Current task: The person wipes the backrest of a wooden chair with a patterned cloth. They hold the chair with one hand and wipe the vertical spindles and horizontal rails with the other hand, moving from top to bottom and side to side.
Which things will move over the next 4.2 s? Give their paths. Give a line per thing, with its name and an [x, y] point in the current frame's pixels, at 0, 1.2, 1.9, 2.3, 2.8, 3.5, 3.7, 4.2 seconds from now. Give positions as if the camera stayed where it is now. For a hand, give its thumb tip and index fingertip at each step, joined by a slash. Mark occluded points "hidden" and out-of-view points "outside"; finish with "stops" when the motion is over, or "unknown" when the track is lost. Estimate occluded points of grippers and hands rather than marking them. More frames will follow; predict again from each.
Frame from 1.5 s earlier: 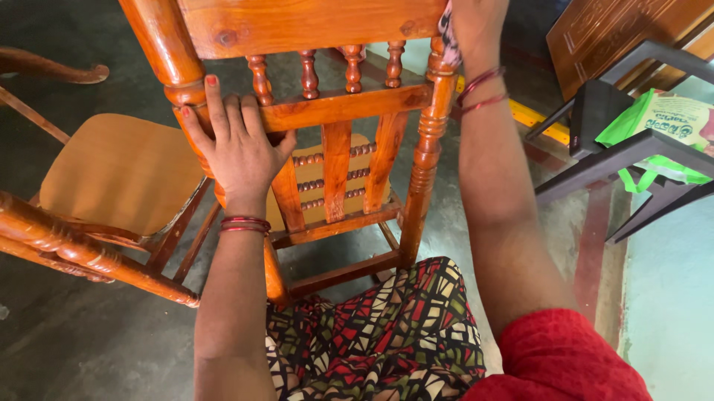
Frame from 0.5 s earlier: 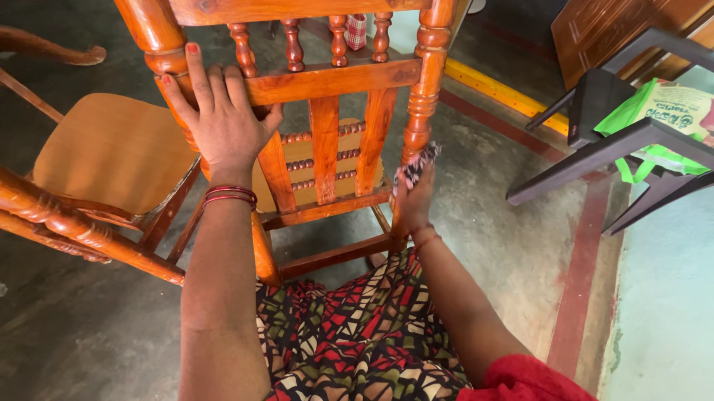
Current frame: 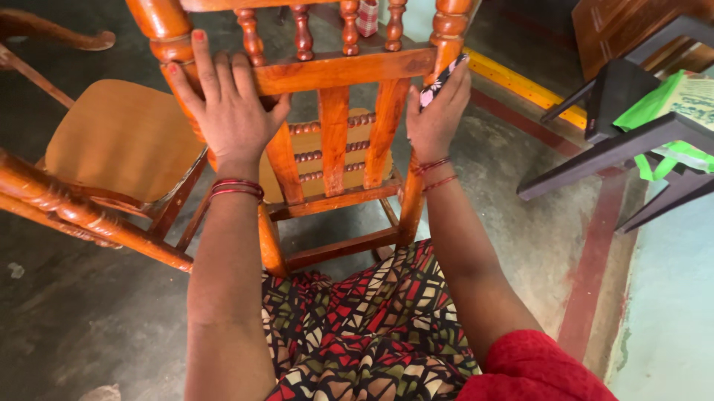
black and pink patterned cloth: [442, 82] [335, 93] [325, 95] [228, 113] [228, 136] [242, 196] [265, 242] [253, 188]
left hand: [282, 97]/[233, 60] [206, 76]/[151, 56] [199, 87]/[184, 56] [186, 84]/[183, 52] [190, 86]/[193, 62] [188, 83]/[195, 75] [186, 79]/[198, 91] [181, 79]/[167, 76]
right hand: [414, 92]/[464, 62] [317, 89]/[340, 62] [339, 97]/[317, 68] [201, 157]/[198, 119] [215, 153]/[228, 116] [236, 210]/[247, 168] [262, 252]/[266, 215] [222, 189]/[230, 160]

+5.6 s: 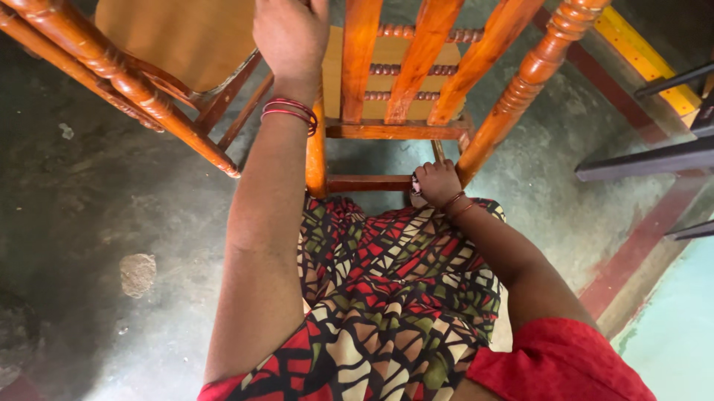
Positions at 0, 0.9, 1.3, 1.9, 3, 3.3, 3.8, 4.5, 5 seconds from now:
black and pink patterned cloth: [416, 184] [358, 136] [425, 127] [419, 138] [413, 147] [412, 149] [424, 134] [482, 57] [443, 81]
left hand: outside/[301, 6] outside outside outside outside outside outside outside outside
right hand: [420, 182]/[424, 176] [362, 137]/[354, 123] [428, 143]/[425, 121] [419, 130]/[428, 131] [416, 128]/[421, 126] [417, 127]/[424, 124] [429, 118]/[437, 117] [469, 68]/[497, 51] [422, 106]/[443, 78]

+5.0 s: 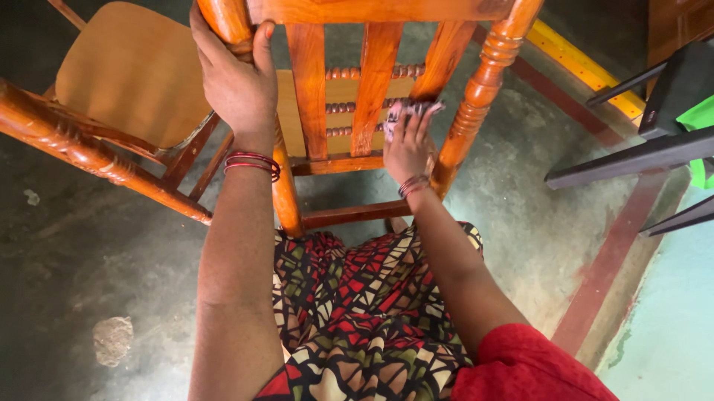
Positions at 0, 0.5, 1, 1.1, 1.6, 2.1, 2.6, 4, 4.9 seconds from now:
black and pink patterned cloth: [404, 115] [392, 141] [393, 82] [394, 83] [411, 68] [395, 85] [408, 83] [384, 131] [319, 89]
right hand: [387, 140]/[403, 112] [388, 158]/[394, 140] [407, 77]/[398, 68] [410, 75]/[403, 72] [397, 94]/[395, 67] [398, 79]/[394, 75] [398, 99]/[396, 87] [386, 139]/[385, 129] [335, 88]/[332, 82]

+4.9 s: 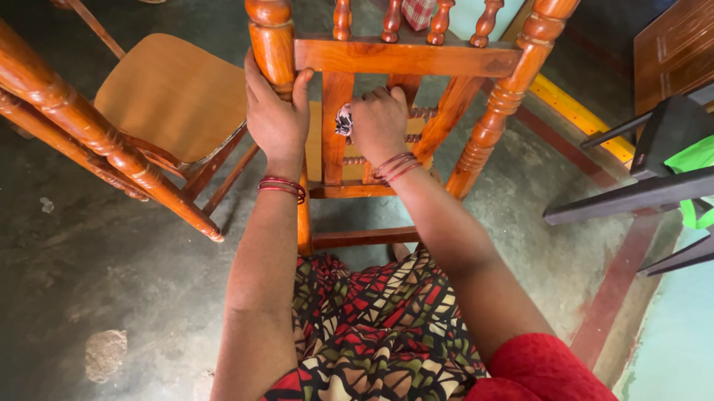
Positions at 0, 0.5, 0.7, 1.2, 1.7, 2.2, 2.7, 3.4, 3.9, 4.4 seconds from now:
black and pink patterned cloth: [346, 119] [365, 116] [365, 125] [351, 149] [348, 153] [379, 170] [402, 159] [451, 74] [375, 44] [316, 24]
left hand: [312, 71]/[248, 49] [313, 81]/[248, 58] [311, 81]/[247, 58] [312, 77]/[248, 54] [313, 79]/[248, 56] [307, 76]/[243, 54] [401, 178]/[388, 138] [455, 101]/[459, 78] [340, 40]/[332, 2] [299, 41]/[291, 4]
right hand: [361, 119]/[358, 114] [361, 129]/[355, 109] [355, 136]/[357, 132] [354, 151]/[355, 131] [349, 152]/[349, 137] [364, 166]/[378, 159] [438, 149]/[407, 137] [472, 89]/[492, 62] [513, 78]/[553, 55] [511, 84]/[554, 59]

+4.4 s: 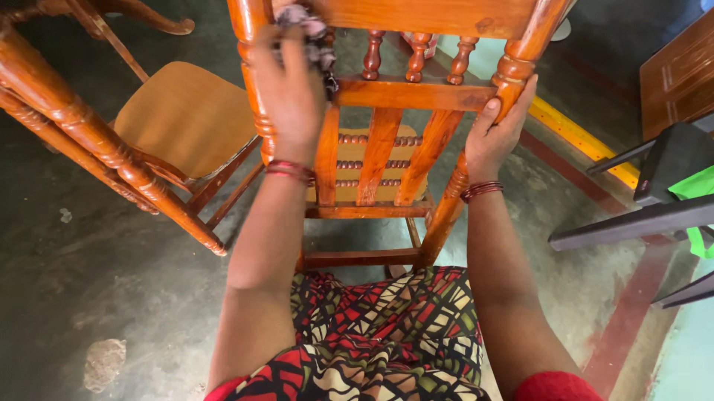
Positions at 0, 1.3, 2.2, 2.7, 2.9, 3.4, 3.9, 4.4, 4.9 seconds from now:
black and pink patterned cloth: [310, 42] [311, 45] [342, 67] [339, 82] [330, 53] [358, 81] [390, 52] [392, 59] [401, 89]
left hand: [295, 57]/[287, 24] [339, 57]/[336, 6] [354, 68]/[306, 43] [345, 47]/[324, 50] [330, 54]/[314, 34] [358, 113]/[364, 80] [411, 59]/[375, 40] [382, 61]/[368, 45] [403, 126]/[401, 103]
right hand: [494, 100]/[536, 79] [497, 105]/[538, 84] [500, 109]/[540, 88] [497, 104]/[538, 85] [498, 104]/[540, 84] [498, 106]/[538, 85] [498, 108]/[539, 87] [497, 110]/[537, 91] [500, 114]/[539, 95]

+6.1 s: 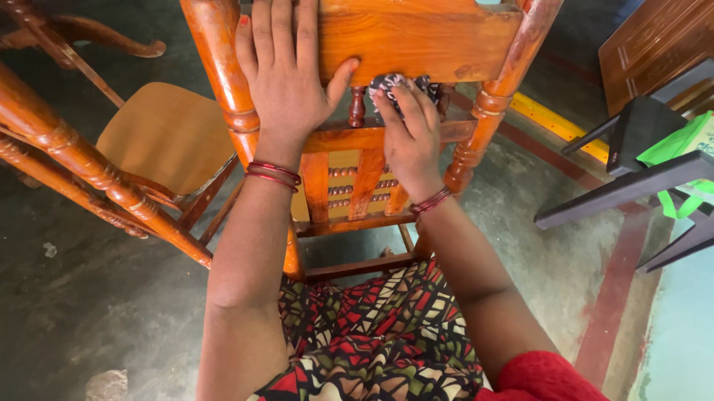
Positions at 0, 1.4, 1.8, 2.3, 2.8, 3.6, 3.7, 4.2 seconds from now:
black and pink patterned cloth: [399, 92] [428, 115] [450, 89] [451, 92] [474, 106] outside [460, 6] [484, 124]
left hand: [350, 58]/outside [350, 54]/outside [348, 55]/outside [348, 56]/outside [353, 49]/outside [347, 42]/outside [345, 45]/outside [339, 50]/outside
right hand: [390, 111]/[379, 92] [448, 144]/[446, 126] [432, 97]/[469, 80] [452, 103]/[440, 94] [492, 112]/[501, 84] outside [457, 21]/outside [477, 134]/[504, 106]

